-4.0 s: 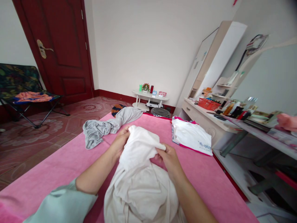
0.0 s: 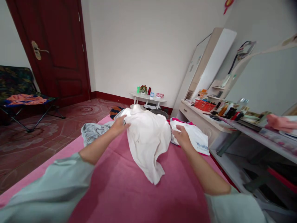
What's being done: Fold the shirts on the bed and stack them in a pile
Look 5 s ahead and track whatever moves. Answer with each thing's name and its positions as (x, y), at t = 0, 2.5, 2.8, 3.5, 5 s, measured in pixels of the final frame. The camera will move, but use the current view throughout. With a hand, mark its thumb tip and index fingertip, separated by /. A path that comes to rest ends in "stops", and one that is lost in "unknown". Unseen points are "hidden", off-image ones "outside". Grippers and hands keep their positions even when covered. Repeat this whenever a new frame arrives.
plain off-white T-shirt: (148, 138) (143, 172) (147, 168) (139, 160) (148, 162)
left hand: (132, 123)/(129, 117) (85, 182)/(89, 169) (145, 155)/(145, 146) (137, 136)/(137, 133) (143, 147)/(144, 141)

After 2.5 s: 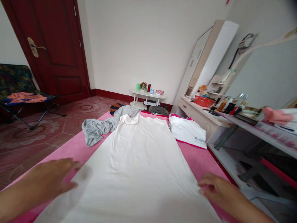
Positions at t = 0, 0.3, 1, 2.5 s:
plain off-white T-shirt: (142, 164) (146, 160) (138, 153) (147, 156)
left hand: (87, 173)/(90, 162) (144, 149)/(143, 140) (136, 131)/(136, 128) (142, 142)/(143, 136)

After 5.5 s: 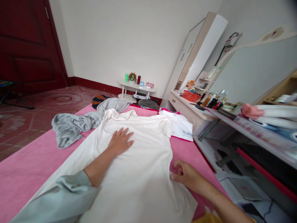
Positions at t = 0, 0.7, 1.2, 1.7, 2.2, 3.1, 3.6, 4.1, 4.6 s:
plain off-white T-shirt: (132, 164) (133, 158) (128, 152) (128, 153) (132, 152) (134, 154) (134, 152) (131, 151) (132, 151)
left hand: (133, 141)/(133, 133) (133, 141)/(133, 133) (119, 121)/(124, 118) (106, 103)/(101, 101) (136, 116)/(136, 110) (140, 120)/(138, 119) (143, 119)/(143, 111) (124, 111)/(123, 107) (123, 118)/(120, 110)
right hand: (172, 173)/(174, 171) (144, 144)/(143, 134) stops

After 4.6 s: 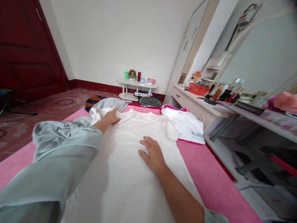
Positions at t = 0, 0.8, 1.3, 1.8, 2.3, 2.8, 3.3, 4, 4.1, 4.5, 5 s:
plain off-white T-shirt: (130, 161) (130, 163) (133, 161) (133, 152) (132, 155) (127, 166) (131, 175) (130, 180) (123, 182) (119, 175) (118, 182)
left hand: (120, 120)/(117, 112) (131, 131)/(129, 123) (132, 141)/(129, 130) (128, 136)/(125, 129) (123, 136)/(122, 127) (125, 138)/(124, 129) (117, 167)/(115, 150) (108, 216)/(120, 181) (119, 211)/(130, 179) (69, 186)/(76, 163) outside
right hand: (141, 151)/(140, 142) (141, 151)/(140, 142) (149, 129)/(148, 126) (151, 113)/(154, 111) (141, 123)/(145, 118) (135, 150)/(141, 137) (156, 170)/(164, 153) (153, 186)/(154, 161) (127, 194)/(126, 163) (146, 150)/(151, 140) (147, 150)/(150, 141)

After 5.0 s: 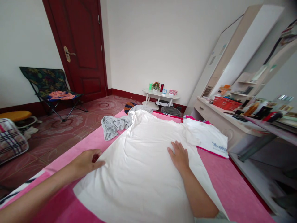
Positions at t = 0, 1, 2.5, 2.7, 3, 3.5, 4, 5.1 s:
plain off-white T-shirt: (149, 162) (159, 154) (164, 149) (166, 154) (166, 166) (171, 167) (171, 169) (171, 164)
left hand: (105, 161)/(99, 163) (148, 146)/(145, 137) (159, 162)/(165, 157) (158, 161)/(163, 158) (157, 158)/(159, 158) (147, 178)/(151, 175) (133, 216)/(138, 222) (146, 177)/(151, 182)
right hand: (170, 148)/(173, 143) (155, 135)/(154, 134) (164, 127)/(164, 125) (166, 134)/(166, 130) (169, 158)/(166, 150) (159, 203)/(155, 183) (162, 214)/(156, 214) (150, 219)/(144, 207)

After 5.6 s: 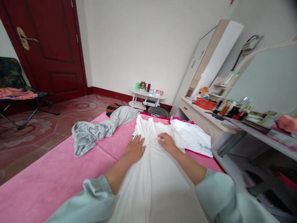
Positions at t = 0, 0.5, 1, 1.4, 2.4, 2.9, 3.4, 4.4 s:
plain off-white T-shirt: (155, 164) (153, 157) (151, 158) (151, 159) (157, 177) (162, 177) (160, 177) (165, 176)
right hand: (159, 141)/(158, 138) (156, 125)/(157, 121) (146, 128)/(146, 123) (144, 124)/(146, 120) (161, 172)/(161, 157) (181, 150)/(179, 147) unknown

